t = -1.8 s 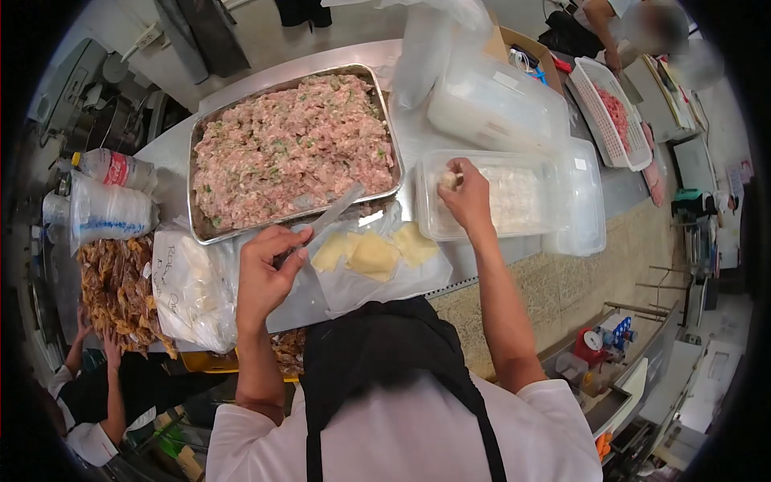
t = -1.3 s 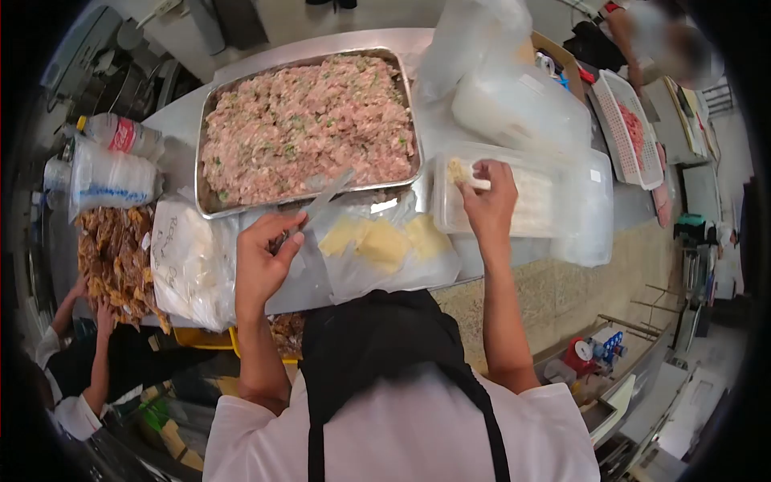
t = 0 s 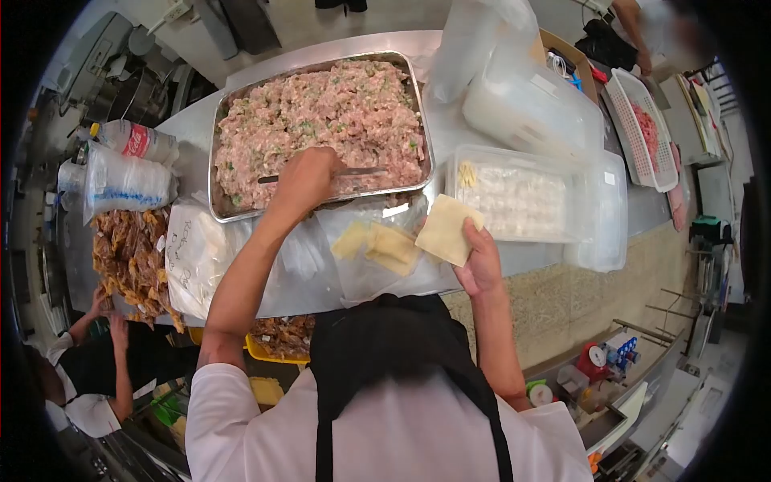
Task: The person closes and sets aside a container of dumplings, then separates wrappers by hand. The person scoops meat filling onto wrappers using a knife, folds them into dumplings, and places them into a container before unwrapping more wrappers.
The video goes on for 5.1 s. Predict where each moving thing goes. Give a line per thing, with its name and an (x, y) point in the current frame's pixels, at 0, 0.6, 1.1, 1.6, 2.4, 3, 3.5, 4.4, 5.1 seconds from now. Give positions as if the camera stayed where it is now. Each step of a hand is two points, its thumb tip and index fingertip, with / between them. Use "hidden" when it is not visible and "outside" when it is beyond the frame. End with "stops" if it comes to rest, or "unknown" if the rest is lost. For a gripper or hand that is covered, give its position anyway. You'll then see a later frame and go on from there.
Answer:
metal table knife: (337, 172) (361, 191) (375, 205) (336, 188) (381, 224) (337, 206) (321, 212) (241, 178) (275, 163)
dumpling wrapper / dumpling: (448, 229) (428, 198) (449, 191) (462, 198) (431, 190) (499, 186) (477, 169) stops
left hand: (328, 181)/(342, 174) (344, 201)/(356, 191) (334, 223)/(359, 205) (320, 191)/(336, 181) (356, 244)/(369, 230) (312, 238)/(320, 217) (305, 242)/(310, 221) (226, 210)/(233, 187) (262, 179)/(263, 179)
right hand: (469, 217)/(446, 207) (459, 186)/(432, 175) (480, 184)/(458, 167) (489, 192)/(469, 175) (420, 231)/(426, 188) (506, 176)/(497, 192) (476, 172)/(489, 167) (392, 249)/(393, 239) (380, 237)/(380, 228)

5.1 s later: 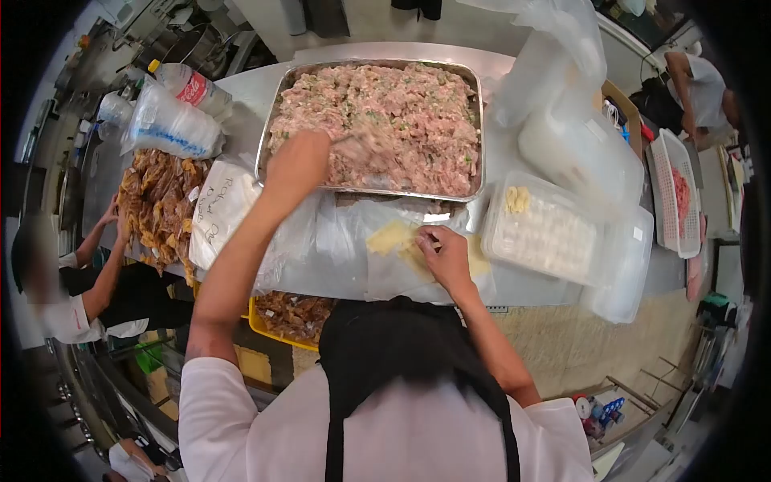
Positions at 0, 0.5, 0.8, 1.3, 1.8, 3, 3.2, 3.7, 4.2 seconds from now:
metal table knife: (339, 142) hidden hidden hidden (407, 146) (355, 125) (347, 122) (392, 152) (389, 187)
left hand: (322, 154)/(323, 155) (352, 153)/(349, 154) (362, 123)/(360, 125) (348, 73)/(349, 68) (384, 150)/(383, 148) (437, 141)/(431, 141) (402, 146)/(398, 147) (376, 161)/(374, 161) (372, 175)/(373, 172)
right hand: (421, 238)/(422, 230) (442, 212)/(438, 203) (442, 209)/(436, 198) (445, 213)/(439, 200) (447, 222)/(443, 202) (458, 230)/(453, 203) (451, 232)/(447, 207) (439, 232)/(435, 207) (448, 240)/(440, 219)

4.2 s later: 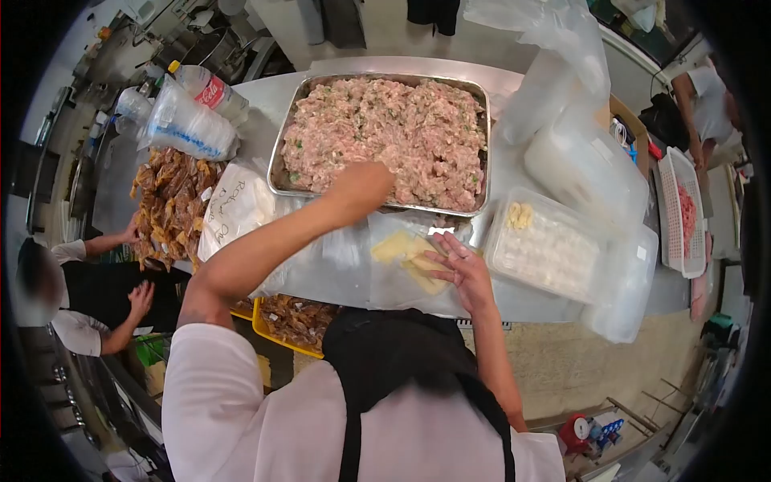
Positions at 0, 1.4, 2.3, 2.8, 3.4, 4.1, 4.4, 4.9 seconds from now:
metal table knife: (395, 199) (320, 144) (308, 213) (345, 216) (309, 187) (306, 192) (321, 185) (359, 198)
dumpling wrapper / dumpling: (389, 248) (389, 248) (389, 248) (389, 248) (386, 251) (438, 240) (453, 241) (446, 231)
left hand: (379, 186)/(381, 183) (303, 157)/(304, 158) (284, 242)/(307, 216) (331, 231)/(337, 223) (289, 197)/(297, 183) (292, 194)/(304, 186) (307, 191)/(325, 180) (343, 200)/(355, 191)
right hand: (449, 253)/(444, 233) (434, 258)/(426, 239) (450, 263)/(445, 252) (421, 269)/(420, 261) (393, 254)/(395, 253) (464, 236)/(445, 217) (474, 237)/(453, 212) (469, 221)/(449, 211)

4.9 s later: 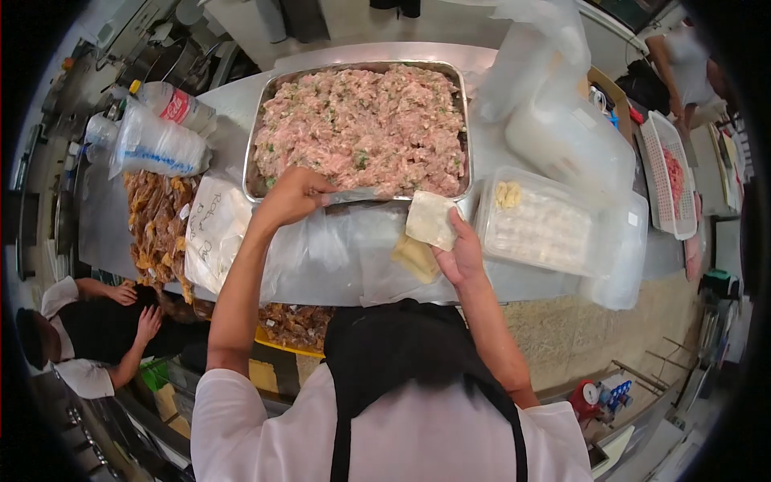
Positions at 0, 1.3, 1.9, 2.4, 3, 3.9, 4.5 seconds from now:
metal table knife: (339, 196) (363, 198) (380, 197) (416, 199) (424, 219) (380, 217) (346, 217)
dumpling wrapper / dumpling: (432, 219) hidden (463, 212) (462, 202) (471, 199) (532, 196) (526, 197)
left hand: (322, 201)/(334, 189) (330, 206)/(348, 195) (347, 198)/(368, 190) (388, 215)/(408, 207) (396, 235)/(411, 225) (352, 245)/(363, 228) (333, 245)/(335, 222)

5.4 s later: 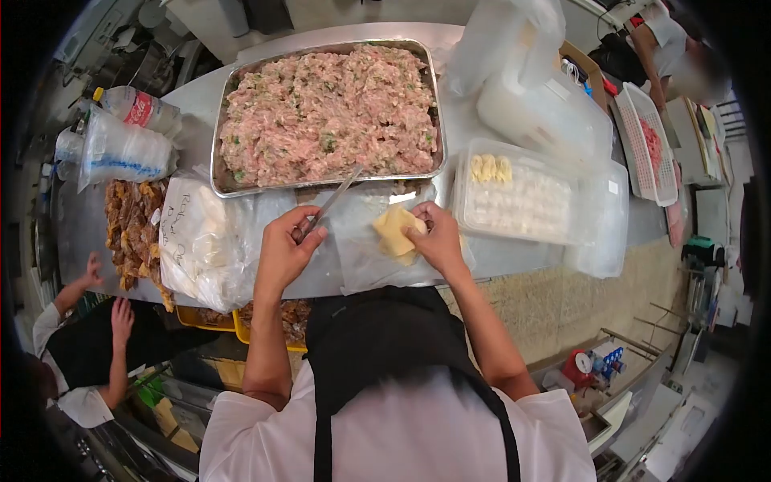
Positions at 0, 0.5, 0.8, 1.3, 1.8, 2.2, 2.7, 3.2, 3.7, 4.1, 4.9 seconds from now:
metal table knife: (323, 210) (317, 211) (316, 211) (365, 213) (343, 185) (377, 174) (386, 170) (417, 187) (355, 184) (372, 170) (420, 192)
dumpling wrapper / dumpling: hidden hidden hidden (391, 234) (449, 233) (462, 229) (477, 207) (452, 178) (479, 189) (471, 192) (461, 179)
left hand: (322, 233)/(319, 215) (317, 237)/(311, 221) (315, 236)/(309, 220) (365, 237)/(357, 230) (326, 200)/(336, 184) (357, 183)/(367, 178) (372, 171)/(380, 164) (392, 198)/(405, 187) (327, 196)/(345, 182) (359, 175)/(368, 167) (393, 213)/(410, 199)
right hand: (405, 229)/(410, 220) (413, 231)/(416, 221) (396, 245)/(395, 237) (385, 232)/(386, 233) (488, 209)/(455, 205) (476, 219)/(459, 204) (503, 199)/(484, 182) (482, 171)/(454, 155) (509, 182)/(491, 164) (500, 185)/(479, 167) (481, 168)/(458, 151)

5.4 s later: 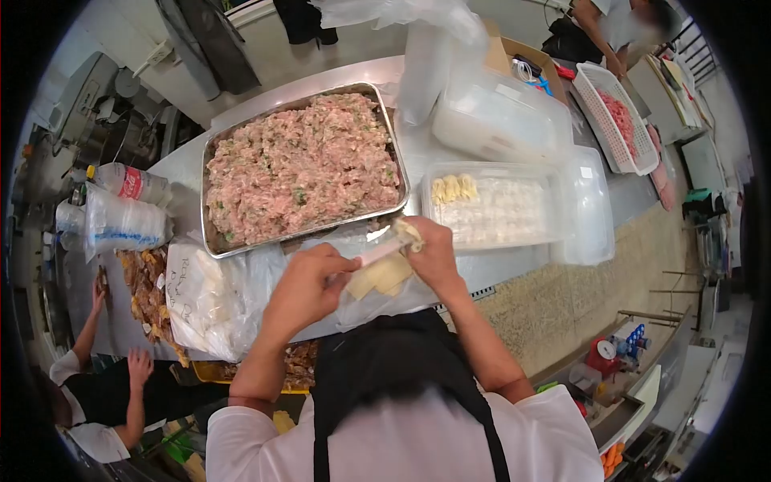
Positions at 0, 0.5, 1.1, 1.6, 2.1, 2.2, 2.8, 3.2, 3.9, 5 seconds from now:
metal table knife: (367, 258) (327, 239) (296, 247) (280, 240) (317, 223) (322, 223) (347, 243) (361, 243) (318, 237) (296, 246)
dumpling wrapper / dumpling: (408, 234) (492, 189) (478, 185) stops
dumpling wrapper / dumpling: (354, 278) (354, 278) (354, 278) (350, 276) (411, 242) (421, 242) (399, 213) (405, 216) (466, 218) (481, 188)
left hand: (345, 279)/(360, 264) (310, 268)/(317, 246) (291, 273)/(293, 253) (272, 264)/(277, 240) (305, 230)/(309, 228) (310, 230)/(322, 228) (334, 263)/(346, 246) (343, 271)/(354, 253) (302, 272)/(309, 250) (288, 277)/(289, 254)
right hand: (403, 231)/(403, 222) (485, 182)/(494, 190) (444, 207)/(448, 196) (361, 264)/(361, 256) (450, 230)/(421, 222) (462, 234)/(428, 217) (419, 199)/(396, 189) (420, 197)/(399, 187) (449, 205)/(446, 214) (416, 235)/(415, 227)

